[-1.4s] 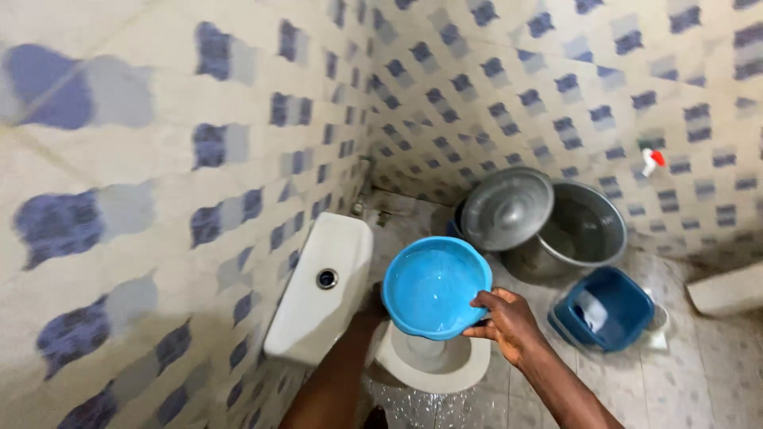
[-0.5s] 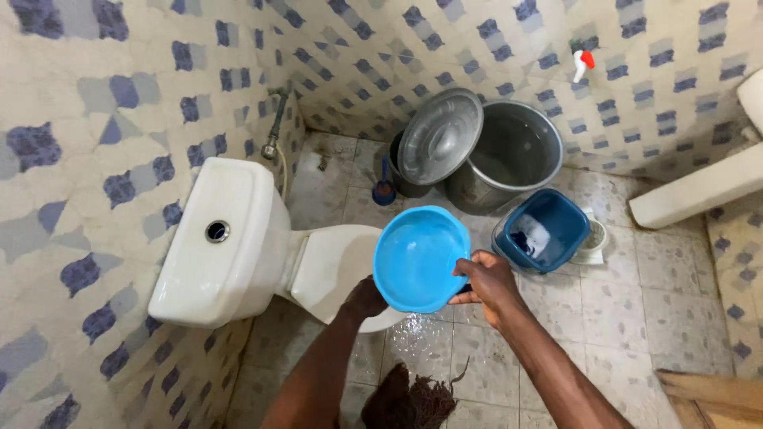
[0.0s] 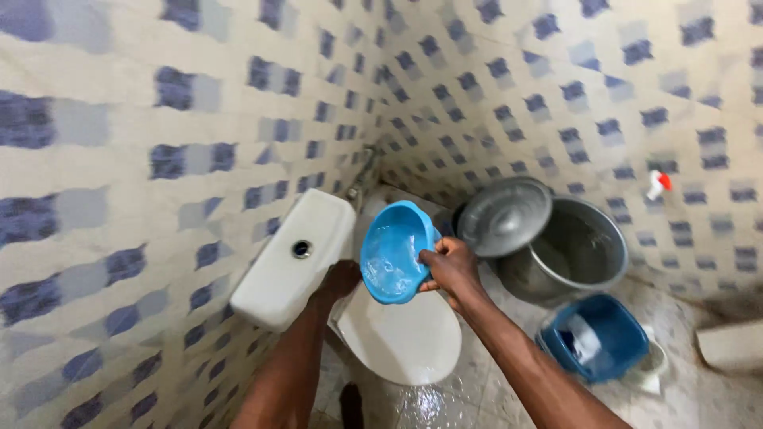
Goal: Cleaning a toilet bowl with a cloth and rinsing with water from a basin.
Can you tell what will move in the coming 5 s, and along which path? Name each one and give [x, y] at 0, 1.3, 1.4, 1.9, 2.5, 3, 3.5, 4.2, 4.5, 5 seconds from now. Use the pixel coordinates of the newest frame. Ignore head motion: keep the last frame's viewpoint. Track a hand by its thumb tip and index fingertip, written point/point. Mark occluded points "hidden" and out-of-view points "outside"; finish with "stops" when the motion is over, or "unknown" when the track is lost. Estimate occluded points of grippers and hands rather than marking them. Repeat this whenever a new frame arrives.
light blue plastic basin: [397, 251] [315, 203] [313, 204] [325, 202] [321, 199] [319, 191] [436, 207] [585, 253] [584, 260] [555, 276]
left hand: [361, 272]/[357, 273] [314, 275]/[306, 271] [321, 268]/[313, 265] [325, 256]/[318, 254] [339, 243]/[337, 241] [342, 240]/[338, 232] [398, 218]/[397, 223] [556, 265]/[553, 262] [556, 268]/[551, 269] [559, 253]/[562, 254]
right hand: [421, 254]/[430, 259] [333, 195]/[344, 196] [327, 200]/[339, 197] [337, 188]/[349, 194] [333, 186]/[348, 185] [345, 200]/[354, 195] [464, 203]/[468, 215] [608, 263]/[608, 272] [587, 267]/[597, 271] [550, 285]/[558, 285]

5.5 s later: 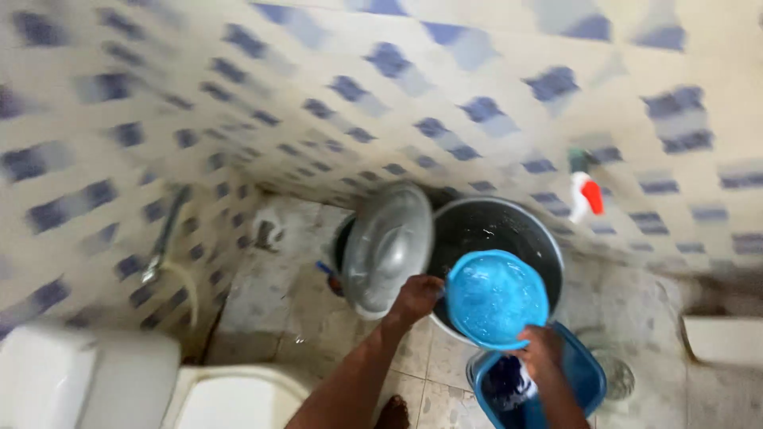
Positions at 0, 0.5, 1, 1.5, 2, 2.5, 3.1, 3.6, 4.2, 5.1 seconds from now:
light blue plastic basin: [496, 299] [297, 316] [104, 276] [148, 248] [128, 277] [40, 401] outside outside outside outside
left hand: [446, 288]/[446, 282] [250, 327]/[257, 322] [27, 358]/[34, 358] [148, 313]/[155, 316] [109, 327]/[116, 328] outside outside outside outside outside
right hand: [523, 329]/[525, 324] [337, 312]/[340, 289] [141, 287]/[165, 264] [164, 228]/[188, 221] [146, 238]/[160, 238] [67, 330]/[113, 342] outside/[51, 428] outside outside outside

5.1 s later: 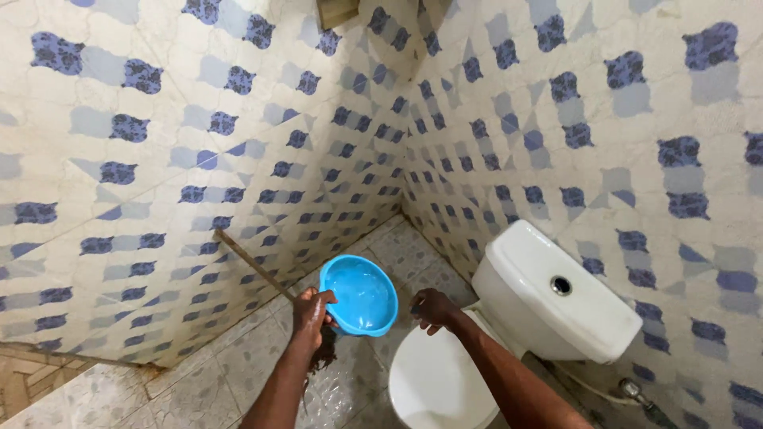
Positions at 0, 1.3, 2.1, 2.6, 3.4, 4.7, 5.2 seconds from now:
light blue plastic basin: [359, 296] [432, 206] [473, 258] [503, 427] outside outside outside
left hand: [333, 295]/[321, 301] [434, 197]/[420, 198] [478, 247]/[466, 248] [517, 390]/[499, 388] outside outside outside
right hand: [415, 308]/[413, 309] [467, 267]/[473, 266] [492, 320]/[499, 316] outside outside outside outside

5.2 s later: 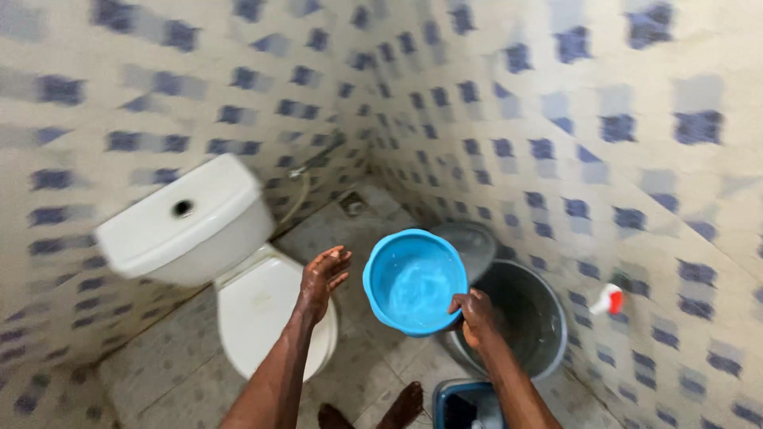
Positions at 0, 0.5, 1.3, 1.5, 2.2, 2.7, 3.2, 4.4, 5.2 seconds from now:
light blue plastic basin: [415, 282] [247, 280] outside outside outside [13, 394] [79, 271] [87, 238] [82, 304]
left hand: [333, 254]/[341, 248] [148, 310]/[165, 296] outside outside outside outside [99, 254]/[106, 255] [134, 206]/[137, 218] [141, 244]/[142, 253]
right hand: [453, 304]/[456, 305] [291, 275]/[291, 270] [145, 412]/[148, 406] outside outside [61, 365]/[65, 361] [97, 280]/[120, 272] [95, 259]/[112, 252] [84, 332]/[86, 336]

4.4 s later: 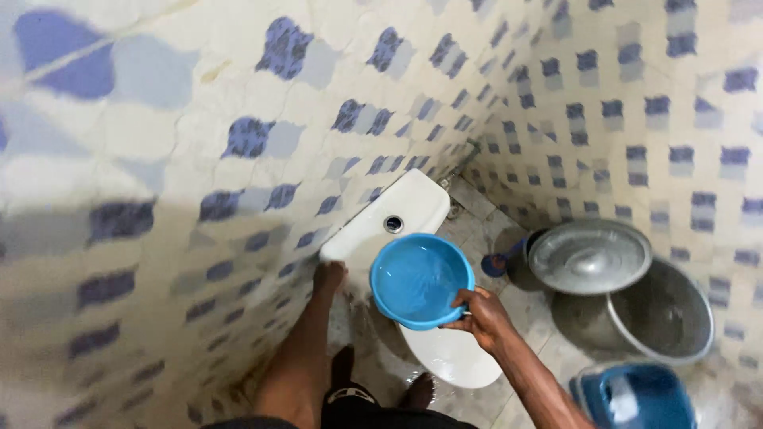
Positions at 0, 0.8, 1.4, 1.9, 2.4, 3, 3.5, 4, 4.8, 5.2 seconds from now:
light blue plastic basin: [421, 281] [439, 346] [436, 320] [521, 287] [538, 231] [519, 243] [596, 263] [679, 340] [619, 337] [620, 347]
left hand: [344, 253]/[348, 264] [368, 288]/[370, 297] [366, 280]/[365, 287] [446, 285]/[440, 294] [428, 271]/[432, 262] [445, 277]/[445, 279] [528, 282]/[521, 288] [670, 340]/[661, 338] [630, 329]/[622, 327] [643, 325]/[640, 325]
right hand: [453, 297]/[450, 290] [467, 369]/[467, 373] [457, 344]/[459, 347] [526, 292]/[532, 300] [570, 236]/[566, 240] [524, 256]/[538, 256] [618, 270]/[613, 278] [700, 349]/[702, 357] [614, 355]/[617, 354] [626, 368]/[620, 365]

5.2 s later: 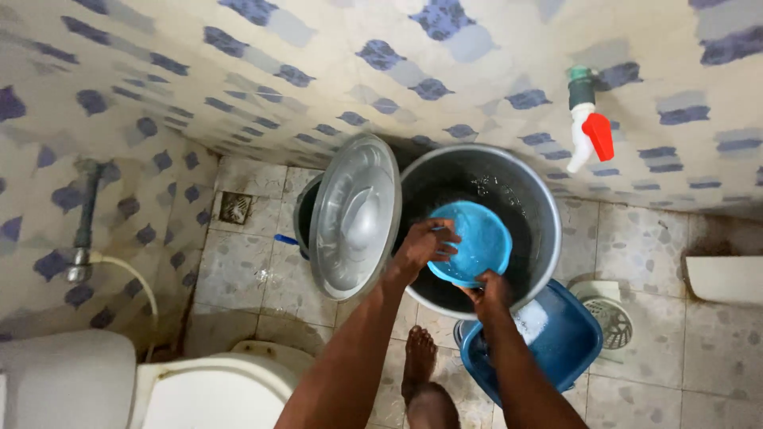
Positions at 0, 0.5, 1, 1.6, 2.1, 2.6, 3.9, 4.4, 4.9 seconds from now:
light blue plastic basin: [469, 243] [448, 321] outside outside outside outside outside [377, 347] [471, 236]
left hand: [448, 229]/[452, 223] [314, 347]/[327, 354] outside outside outside outside [53, 424]/[72, 411] [288, 344]/[297, 334] [427, 255]/[432, 248]
right hand: [480, 272]/[479, 266] [499, 337]/[496, 332] outside outside outside outside outside [400, 380]/[412, 376] [465, 256]/[481, 257]

